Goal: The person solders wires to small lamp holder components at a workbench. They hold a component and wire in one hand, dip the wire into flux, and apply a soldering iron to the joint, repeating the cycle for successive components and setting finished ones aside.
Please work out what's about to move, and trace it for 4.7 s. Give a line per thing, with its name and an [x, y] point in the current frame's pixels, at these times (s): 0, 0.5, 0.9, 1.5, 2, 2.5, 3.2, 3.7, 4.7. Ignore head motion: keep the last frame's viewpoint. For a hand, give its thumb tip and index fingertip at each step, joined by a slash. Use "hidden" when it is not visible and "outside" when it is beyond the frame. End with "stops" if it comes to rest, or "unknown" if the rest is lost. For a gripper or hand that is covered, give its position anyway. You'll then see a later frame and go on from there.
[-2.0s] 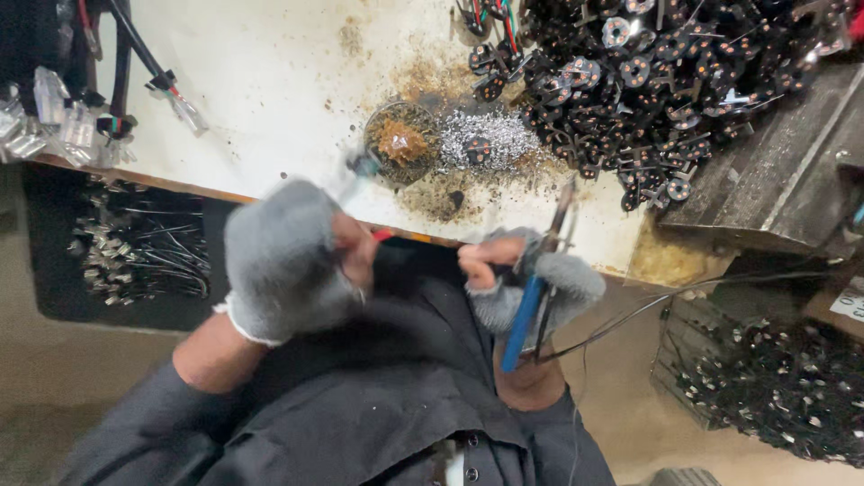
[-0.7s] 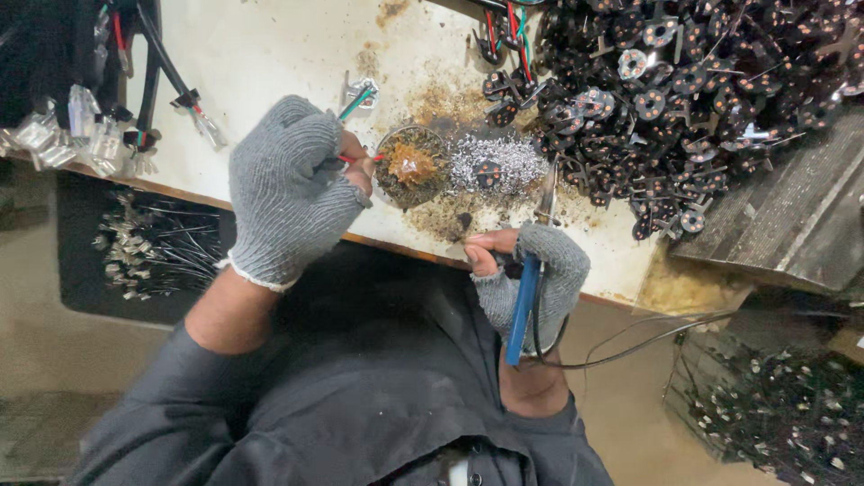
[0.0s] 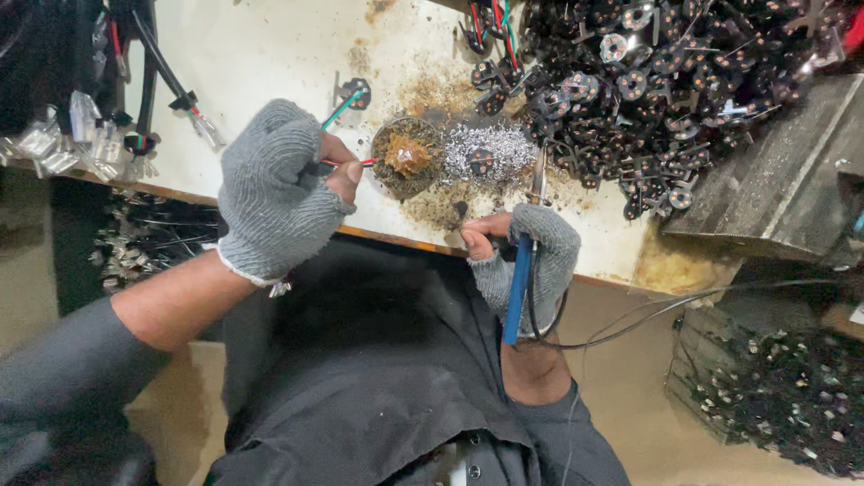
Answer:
blue-handled soldering iron: [524, 250] [523, 296] [521, 286] [485, 263] [483, 263] [491, 305] [479, 306] [490, 306] [492, 306]
black cable with attached lamp holder: [344, 104] [429, 277] [464, 275] [430, 233] [430, 229] stops
left hand: [351, 168]/[337, 170] [414, 340]/[395, 321] [439, 348]/[426, 323] [424, 247]/[415, 237] [426, 238]/[417, 236] [421, 254]/[413, 234] [419, 257]/[421, 231] [425, 243]/[419, 233] [425, 242]/[418, 231]
right hand: [466, 236]/[523, 217] [440, 292]/[476, 253] [467, 279]/[477, 259] [435, 247]/[450, 230] [437, 251]/[451, 235] [454, 297]/[466, 268] [456, 298]/[457, 281] [461, 290]/[465, 274] [465, 294]/[466, 274]

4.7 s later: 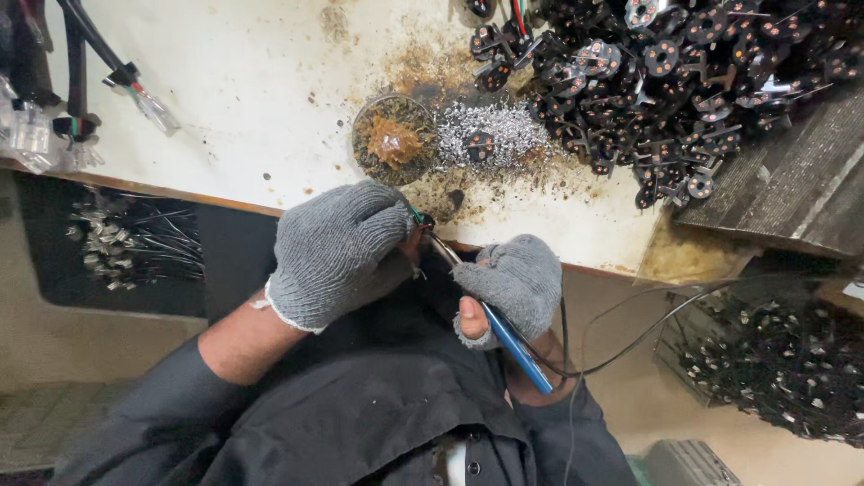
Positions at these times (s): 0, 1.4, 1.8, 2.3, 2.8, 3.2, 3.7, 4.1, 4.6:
blue-handled soldering iron: [486, 309] [504, 295] [520, 269] [527, 187] [553, 232] [518, 270] [489, 271] [529, 264] [600, 254]
black cable with attached lamp holder: [419, 219] [420, 221] [419, 222] [420, 224] [419, 225] [423, 224] [424, 225] [427, 221] [455, 221]
round black lamp holder: [479, 146] [479, 146] [479, 146] [482, 147] [503, 191] [443, 234] [433, 244] [446, 233] [525, 259]
left hand: [413, 239]/[405, 229] [413, 241]/[403, 229] [411, 242]/[401, 233] [411, 240]/[400, 235] [412, 241]/[402, 238] [415, 242]/[399, 242] [413, 241]/[402, 240] [392, 254]/[409, 233] [359, 294]/[380, 263]
right hand: [458, 296]/[459, 273] [473, 281]/[483, 256] [487, 238]/[506, 222] [483, 156]/[522, 138] [502, 201]/[546, 188] [450, 244]/[483, 236] [439, 247]/[443, 237] [457, 244]/[507, 224] [535, 263]/[633, 200]

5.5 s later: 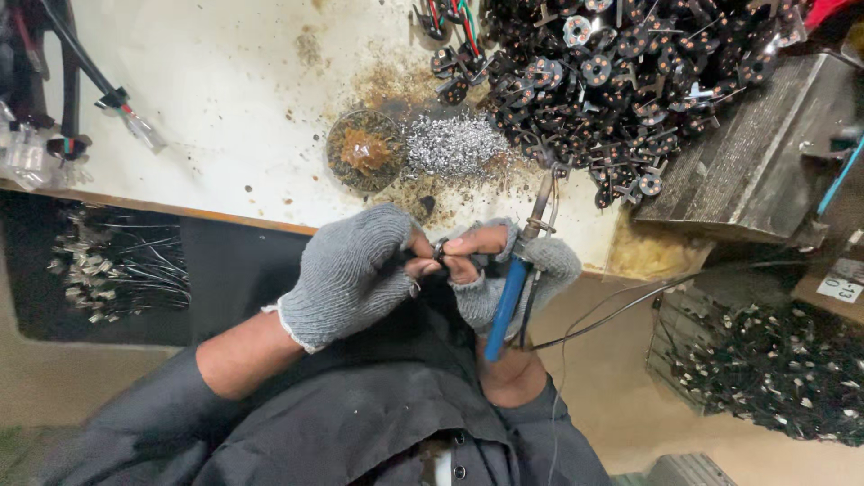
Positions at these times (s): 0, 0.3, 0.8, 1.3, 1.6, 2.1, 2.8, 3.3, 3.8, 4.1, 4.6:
blue-handled soldering iron: [520, 267] [510, 269] [510, 278] [506, 280] [506, 274] [515, 282] [509, 284] [505, 266] [496, 263] stops
black cable with attached lamp holder: [435, 252] [429, 254] [429, 255] [429, 256] [427, 258] [431, 256] [428, 260] [417, 257] [404, 252] [413, 252] [416, 250]
round black lamp holder: [445, 257] [441, 259] [441, 259] [443, 260] [440, 263] [445, 260] [442, 264] [440, 258] [426, 257] stops
left hand: [431, 265]/[417, 252] [426, 276]/[412, 260] [424, 278]/[412, 263] [427, 275]/[414, 263] [421, 283]/[407, 268] [427, 280]/[415, 266] [407, 295]/[414, 265] [418, 274]/[418, 243] [405, 271]/[413, 230] [404, 265]/[413, 241] [401, 266]/[409, 252]
right hand: [451, 250]/[513, 246] [445, 249]/[490, 241] [445, 261]/[468, 248] [442, 263]/[454, 250] [440, 266]/[452, 254] [446, 262]/[459, 253] [443, 269]/[458, 264] [437, 258]/[451, 243] [440, 262]/[496, 237] [438, 257]/[496, 239] [433, 256]/[489, 249]

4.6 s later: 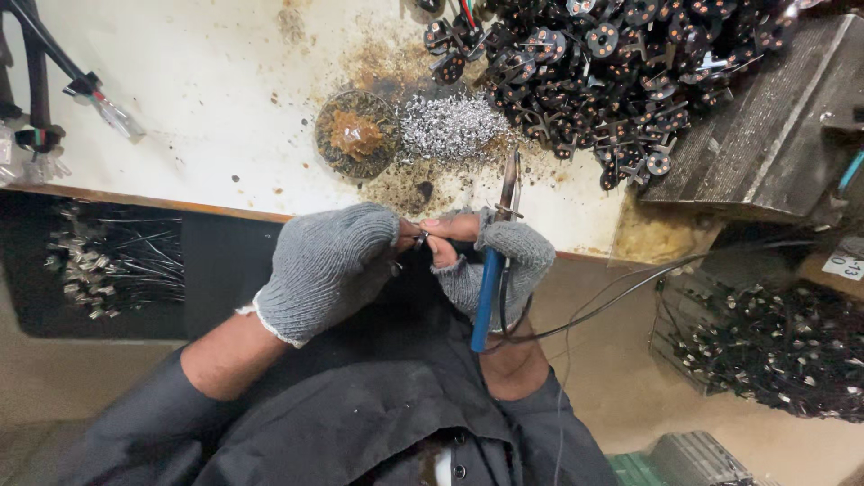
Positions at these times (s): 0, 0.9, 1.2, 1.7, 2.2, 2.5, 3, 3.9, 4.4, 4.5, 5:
blue-handled soldering iron: [494, 254] [500, 244] [500, 250] [492, 270] [534, 246] [485, 254] [493, 261] [467, 232] [467, 225] [467, 233] [499, 235]
round black lamp holder: [425, 239] [424, 240] [421, 238] [427, 242] [429, 239] [430, 237] [430, 245] [408, 205] [409, 201] [412, 204] [409, 211]
left hand: [399, 255]/[407, 239] [397, 267]/[402, 241] [399, 250]/[396, 237] [401, 252]/[396, 242] [402, 237]/[394, 233] [405, 244]/[395, 231] [401, 245]/[402, 229] [182, 212]/[157, 204] outside outside [24, 237]/[38, 219]
right hand: [432, 243]/[491, 235] [436, 241]/[495, 219] [428, 243]/[494, 227] [418, 262]/[438, 250] [476, 228]/[511, 206] [406, 248]/[439, 223] [433, 247]/[447, 230] [403, 213]/[433, 199] [403, 213]/[439, 196] [408, 216]/[431, 204] [419, 232]/[449, 199]

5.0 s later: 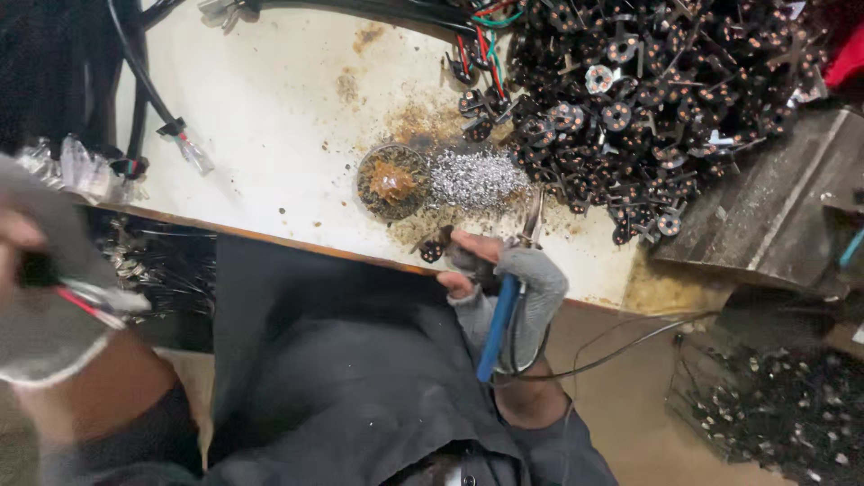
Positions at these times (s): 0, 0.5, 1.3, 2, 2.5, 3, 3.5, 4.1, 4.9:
blue-handled soldering iron: [510, 286] [547, 359] [494, 364] [505, 328] [498, 334] [505, 338] [483, 284] [478, 279] [509, 315]
black cable with red and green wires: [57, 281] [397, 324] [407, 343] [406, 324] [403, 322] [404, 324] [323, 195] [326, 184] [395, 280]
left hand: [120, 261]/[128, 245] [295, 356]/[285, 347] [401, 350]/[397, 322] [414, 333]/[403, 323] [408, 327]/[400, 316] [412, 331]/[402, 323] [342, 200]/[325, 198] [356, 188]/[333, 185] [409, 274]/[392, 275]
right hand: [438, 277]/[468, 250] [473, 337]/[482, 325] [426, 345]/[474, 327] [428, 323]/[443, 315] [424, 340]/[475, 301] [438, 331]/[451, 316] [438, 256]/[463, 247] [426, 264]/[448, 241] [476, 344]/[469, 289]

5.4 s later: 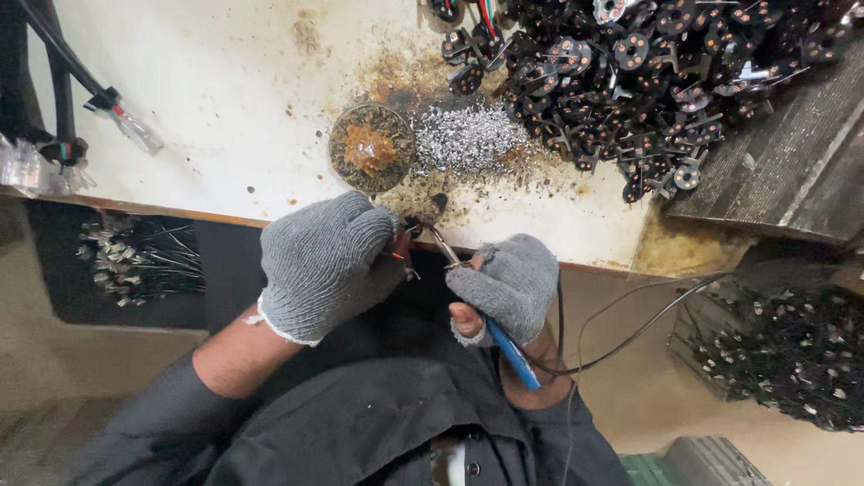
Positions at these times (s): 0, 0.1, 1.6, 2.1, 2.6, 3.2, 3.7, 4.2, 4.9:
blue-handled soldering iron: [481, 308] [480, 307] [503, 310] [484, 304] [477, 301] [482, 307] [473, 309] [475, 309] [477, 292]
right hand: [444, 306]/[454, 278] [443, 298]/[451, 280] [460, 280]/[471, 261] [447, 292]/[454, 266] [443, 291]/[449, 268] [449, 296]/[451, 274] [441, 295]/[440, 282] [443, 294]/[442, 279] [439, 278]/[449, 257]

